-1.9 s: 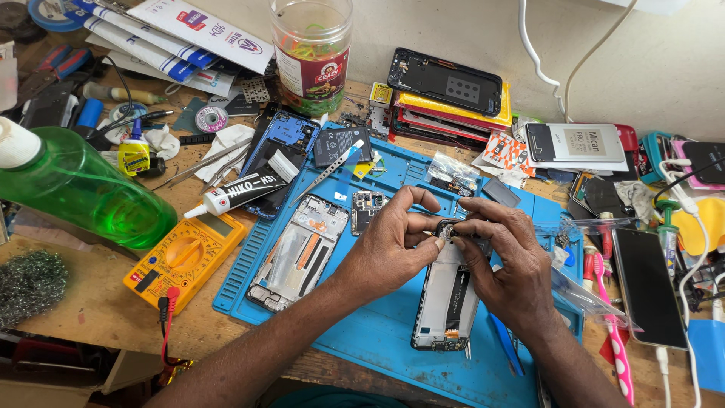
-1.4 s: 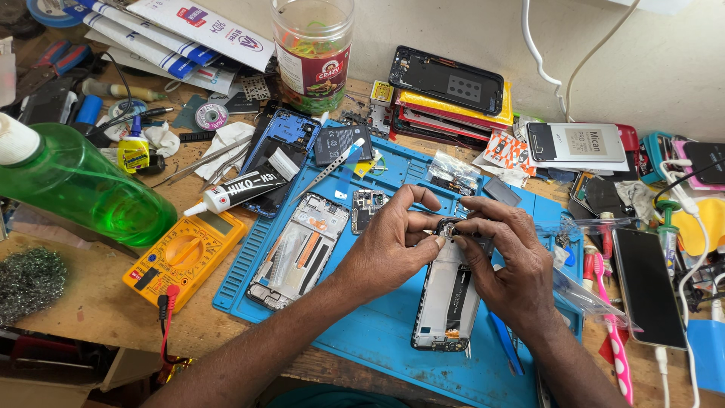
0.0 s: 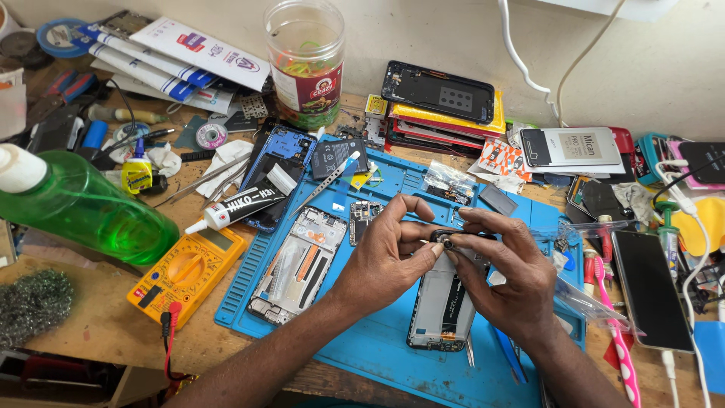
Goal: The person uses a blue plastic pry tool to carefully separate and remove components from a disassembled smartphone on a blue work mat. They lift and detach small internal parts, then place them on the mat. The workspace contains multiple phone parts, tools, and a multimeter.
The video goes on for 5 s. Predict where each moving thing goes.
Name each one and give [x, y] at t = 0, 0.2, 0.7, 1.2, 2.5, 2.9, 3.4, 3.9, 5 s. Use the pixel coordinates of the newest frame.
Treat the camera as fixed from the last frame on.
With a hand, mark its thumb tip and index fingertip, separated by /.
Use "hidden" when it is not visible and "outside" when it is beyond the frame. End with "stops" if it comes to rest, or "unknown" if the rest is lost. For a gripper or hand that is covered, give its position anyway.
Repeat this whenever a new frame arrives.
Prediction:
silver phone frame with black ribbon cable: [446, 295] [452, 290] [457, 287] [455, 293] [367, 319] [406, 318] [395, 322] [395, 322] [391, 351]
blue-handled flush cutters: [510, 347] [510, 347] [510, 347] [510, 347] [510, 347] [529, 340] outside outside [490, 332]
left hand: [440, 248]/[430, 220] [439, 247]/[427, 218] [439, 249]/[431, 218] [438, 253]/[433, 224] [407, 275]/[412, 269] [413, 329]/[427, 275] outside [407, 357]/[412, 286] [400, 305]/[407, 268]
right hand: [452, 255]/[455, 235] [455, 257]/[466, 233] [458, 258]/[470, 236] [458, 254]/[462, 239] [502, 313]/[502, 298] [521, 362]/[522, 318] outside outside/[506, 387] [454, 343]/[477, 281]

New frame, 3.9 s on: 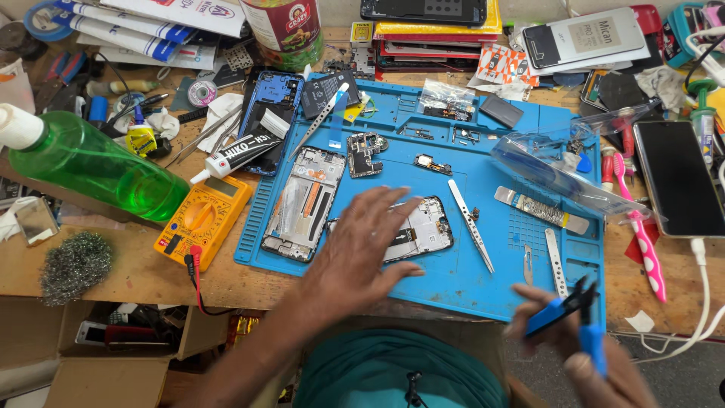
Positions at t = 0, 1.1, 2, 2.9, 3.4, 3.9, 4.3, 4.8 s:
silver phone frame with black ribbon cable: [399, 232] [401, 265] [406, 269] stops
blue-handled flush cutters: [575, 317] [483, 225] [461, 219] [454, 218] [443, 214] [448, 214] [465, 213] [458, 219]
left hand: [420, 271]/[417, 203] [411, 226]/[416, 191] [410, 237]/[414, 199] stops
right hand: [573, 351]/[533, 294] [466, 252]/[485, 189] [452, 249]/[461, 193] [450, 244]/[465, 193] [445, 238]/[462, 202] [449, 238]/[462, 200] [463, 246]/[478, 197] [454, 243]/[469, 197]

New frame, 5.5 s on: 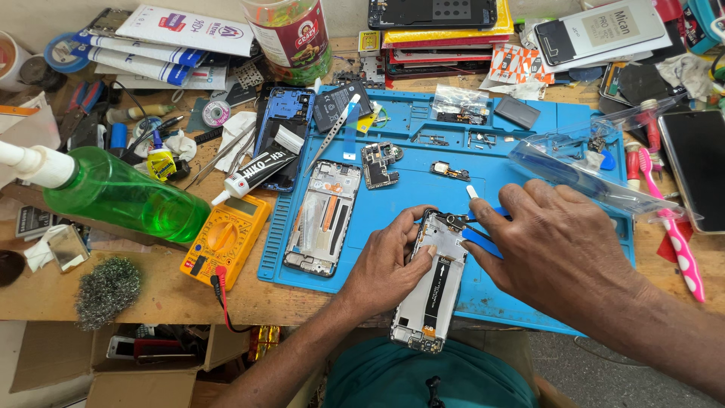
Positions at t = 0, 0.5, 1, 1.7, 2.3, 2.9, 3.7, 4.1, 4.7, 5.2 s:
blue-handled flush cutters: [477, 230] [482, 232] [484, 234] [479, 233] [480, 233] [489, 236] [479, 236] [499, 234] [487, 234] [485, 238]
right hand: [470, 249]/[485, 208] [479, 253]/[491, 214] [474, 256]/[482, 206] [470, 251]/[485, 208] [473, 251]/[487, 213] [480, 255]/[486, 206] [474, 254]/[490, 216] [484, 256]/[496, 210] [476, 255]/[483, 208] [477, 256]/[488, 217]

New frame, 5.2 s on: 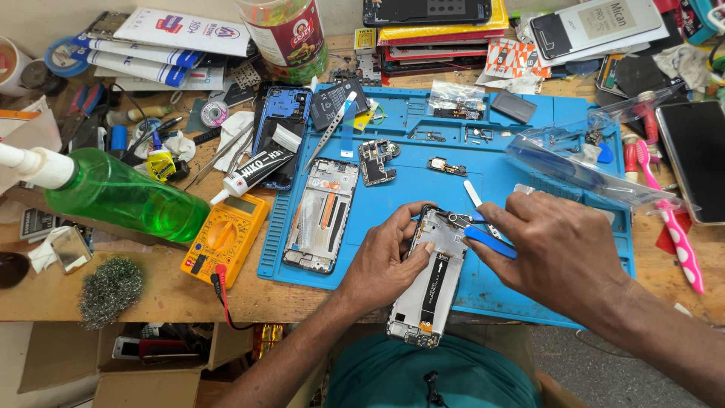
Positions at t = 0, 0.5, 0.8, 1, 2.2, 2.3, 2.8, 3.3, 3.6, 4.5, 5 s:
blue-handled flush cutters: [481, 230] [484, 230] [483, 230] [483, 230] [497, 223] [492, 225] [484, 226] [474, 225] [467, 228] [482, 227] [476, 230]
right hand: [473, 248]/[484, 210] [470, 251]/[480, 204] [467, 250]/[479, 205] [466, 249]/[480, 204] [486, 241]/[496, 194] [479, 243]/[488, 195] [478, 249]/[483, 199] [470, 244]/[489, 209] [469, 242]/[487, 214] [471, 249]/[478, 199] [470, 248]/[482, 206]

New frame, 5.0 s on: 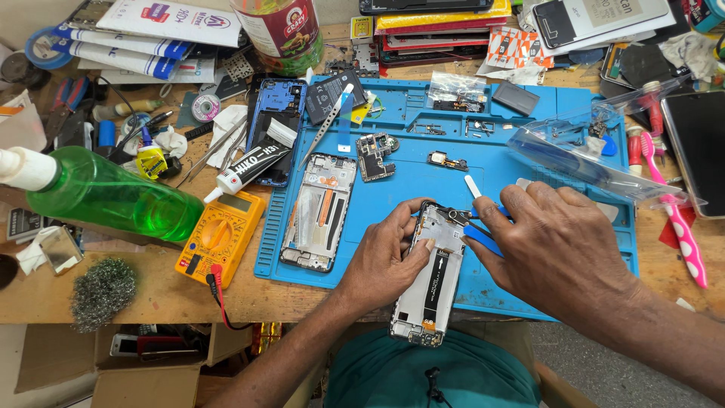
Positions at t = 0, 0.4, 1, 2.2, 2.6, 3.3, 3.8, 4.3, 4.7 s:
blue-handled flush cutters: [478, 227] [497, 211] [484, 226] [490, 225] [486, 227] [482, 232] stops

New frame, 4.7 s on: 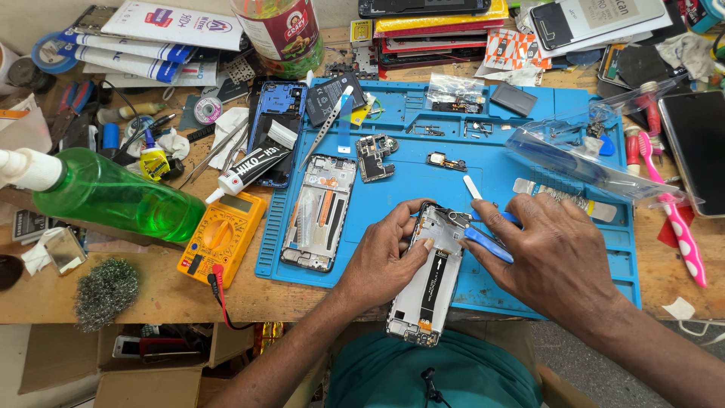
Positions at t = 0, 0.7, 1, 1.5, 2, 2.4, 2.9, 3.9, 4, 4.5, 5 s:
silver phone frame with black ribbon cable: [427, 277] [426, 276] [427, 276] [427, 276] [426, 275] [424, 278] [423, 282] [428, 275] [426, 276] [428, 246] [416, 250]
blue-handled flush cutters: [481, 230] [488, 231] [485, 231] [484, 230] [482, 230] [480, 232] [480, 232] [551, 265] [561, 254] [569, 273] [427, 268]
left hand: [430, 240]/[432, 206] [430, 240]/[432, 205] [432, 240]/[434, 205] [430, 239]/[430, 205] [430, 238]/[431, 204] [429, 240]/[431, 207] [429, 244]/[432, 211] [372, 300]/[357, 257] [368, 302]/[359, 242] [384, 278]/[375, 217] [370, 285]/[355, 224]
right hand: [473, 250]/[475, 204] [475, 251]/[479, 204] [472, 250]/[474, 202] [470, 252]/[475, 204] [468, 250]/[473, 204] [468, 252]/[471, 204] [470, 254]/[469, 203] [533, 287]/[543, 237] [545, 279]/[555, 234] [546, 299]/[560, 248] [420, 287]/[415, 243]

